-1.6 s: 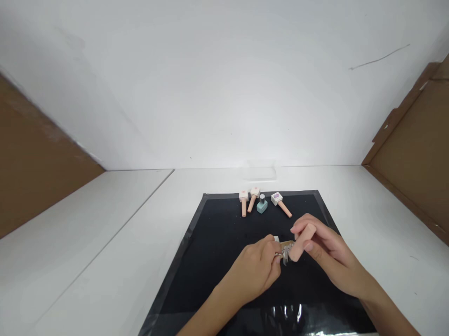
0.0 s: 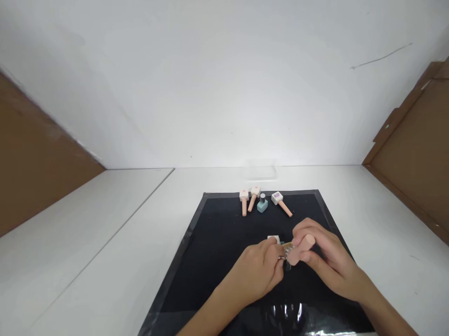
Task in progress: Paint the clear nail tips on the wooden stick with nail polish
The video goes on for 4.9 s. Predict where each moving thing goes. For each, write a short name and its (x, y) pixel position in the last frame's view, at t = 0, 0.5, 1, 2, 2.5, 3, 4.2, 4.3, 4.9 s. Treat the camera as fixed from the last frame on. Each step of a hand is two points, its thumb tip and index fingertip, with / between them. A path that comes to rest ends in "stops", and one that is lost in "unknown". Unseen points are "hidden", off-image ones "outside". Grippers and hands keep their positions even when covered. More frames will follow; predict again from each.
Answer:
peach nail polish brush cap: (301, 249) (303, 252) (307, 248) (305, 238) (304, 239) (309, 241) (301, 249) (304, 242) (301, 246)
left hand: (275, 255)/(283, 262) (278, 256)/(285, 262) (276, 258)/(287, 258) (276, 261)/(284, 266) (275, 261)/(282, 267) (273, 263)/(281, 271) (278, 259)/(284, 263) (277, 258)/(284, 262) (277, 259)/(283, 266)
right hand: (301, 249)/(297, 257) (303, 250)/(298, 257) (304, 247)/(300, 249) (304, 236)/(301, 243) (305, 237)/(301, 242) (309, 237)/(303, 240) (296, 246)/(299, 257) (299, 242)/(300, 250) (299, 244)/(300, 257)

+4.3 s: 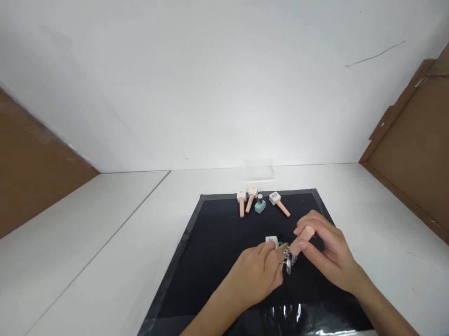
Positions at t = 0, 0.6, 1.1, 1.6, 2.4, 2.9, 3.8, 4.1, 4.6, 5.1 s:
wooden stick with clear nail tips: (286, 252) (286, 257) (295, 303) (298, 308) (297, 307) (298, 307) (299, 310) stops
peach nail polish brush cap: (302, 241) (299, 245) (319, 248) (308, 249) (314, 252) (309, 257) (312, 256) (315, 254) (324, 249) (314, 254)
left hand: (276, 258)/(283, 262) (275, 259)/(282, 267) (279, 262)/(277, 277) (282, 264)/(279, 277) (282, 264)/(277, 278) (281, 266)/(278, 279) (283, 270)/(279, 283) (283, 270)/(278, 283) (283, 273)/(278, 287) (282, 274)/(278, 287)
right hand: (297, 241)/(298, 250) (297, 243)/(299, 256) (323, 239)/(322, 250) (313, 248)/(305, 249) (312, 252)/(311, 259) (314, 259)/(307, 260) (311, 253)/(311, 264) (314, 249)/(316, 264) (324, 243)/(320, 252) (312, 247)/(314, 259)

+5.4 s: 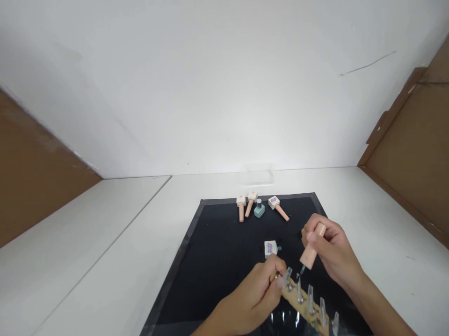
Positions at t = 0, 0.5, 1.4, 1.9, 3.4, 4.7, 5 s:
wooden stick with clear nail tips: (307, 307) (302, 289) (295, 280) (293, 268) (289, 259) (287, 254) (287, 254)
peach nail polish brush cap: (312, 246) (307, 251) (320, 250) (311, 267) (318, 263) (314, 256) (316, 260)
left hand: (282, 275)/(279, 288) (281, 273)/(284, 282) (273, 276)/(278, 286) (279, 271)/(283, 282) (275, 269)/(285, 271) (279, 264)/(286, 265) (279, 264)/(286, 264)
right hand: (303, 230)/(312, 243) (293, 235)/(313, 253) (308, 235)/(320, 250) (295, 254)/(314, 279) (303, 242)/(319, 271) (304, 238)/(310, 262) (305, 243)/(316, 270)

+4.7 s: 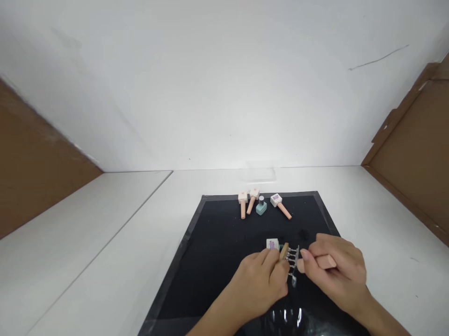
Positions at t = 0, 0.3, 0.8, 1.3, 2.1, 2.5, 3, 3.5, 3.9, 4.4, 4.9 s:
wooden stick with clear nail tips: (287, 257) (287, 256) (287, 258) (293, 274) (301, 292) (303, 310) (304, 309) (302, 309) (301, 309) (316, 290) (313, 293)
peach nail polish brush cap: (315, 263) (318, 268) (315, 263) (323, 264) (314, 255) (322, 248) (310, 265) (312, 260) (323, 245) (317, 215) (313, 214)
left hand: (278, 267)/(286, 269) (278, 267)/(285, 267) (278, 268)/(287, 267) (272, 273)/(281, 284) (276, 280)/(279, 291) (270, 274)/(270, 286) (278, 270)/(276, 283) (274, 269)/(272, 284) (272, 270)/(273, 284) (299, 287)/(298, 283) (288, 301)/(284, 282)
right hand: (305, 244)/(312, 270) (306, 248)/(318, 278) (306, 243)/(312, 270) (310, 244)/(321, 268) (305, 238)/(313, 260) (320, 245)/(318, 250) (299, 267)/(307, 271) (297, 250)/(313, 265) (310, 234)/(321, 249) (308, 208)/(314, 216) (304, 209)/(310, 216)

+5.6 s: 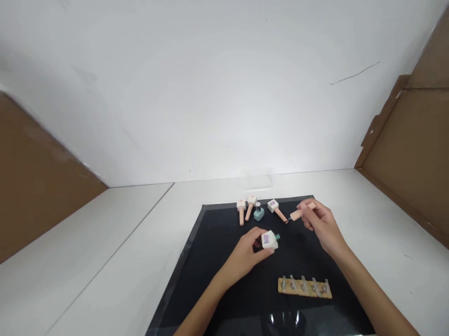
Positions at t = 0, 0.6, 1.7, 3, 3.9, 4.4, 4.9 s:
peach nail polish brush cap: (302, 211) (292, 237) (286, 245) (288, 242) (287, 236) (293, 234) (294, 236)
white square polish bottle with green neck: (269, 240) (252, 238) (256, 242) stops
left hand: (274, 249)/(272, 241) (251, 234)/(261, 236) (254, 236)/(264, 238) (256, 238)/(263, 238) (253, 241)/(264, 240) stops
right hand: (300, 203)/(299, 213) (292, 236)/(286, 237) (294, 247)/(279, 249) (291, 242)/(284, 246) (287, 227)/(284, 237) (296, 222)/(289, 234) (296, 233)/(290, 237)

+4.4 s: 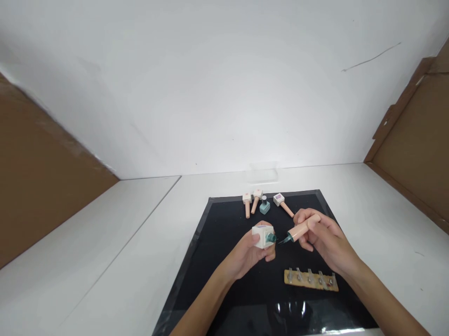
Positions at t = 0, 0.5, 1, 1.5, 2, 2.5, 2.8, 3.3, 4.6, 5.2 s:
peach nail polish brush cap: (303, 228) (305, 230) (297, 236) (295, 239) (294, 237) (298, 238) (301, 237) (302, 226) (302, 227) (293, 229)
white square polish bottle with green neck: (263, 237) (264, 236) (265, 237) (265, 235) (266, 234) (268, 236) (271, 240) (272, 242) (271, 240) (263, 238)
left hand: (261, 233)/(271, 233) (261, 231)/(272, 234) (261, 226)/(276, 233) (261, 223)/(276, 231) (261, 223)/(274, 231) (265, 228)/(272, 234) (269, 234)/(272, 239) (269, 238)/(276, 239) (268, 238)/(272, 238) (264, 237)/(264, 234)
right hand: (308, 216)/(298, 227) (307, 227)/(301, 230) (303, 239)/(291, 237) (305, 243)/(293, 250) (302, 241)/(291, 243) (302, 242)/(294, 239) (305, 232)/(302, 240) (300, 208)/(307, 232) (302, 218)/(309, 233) (296, 227)/(293, 229)

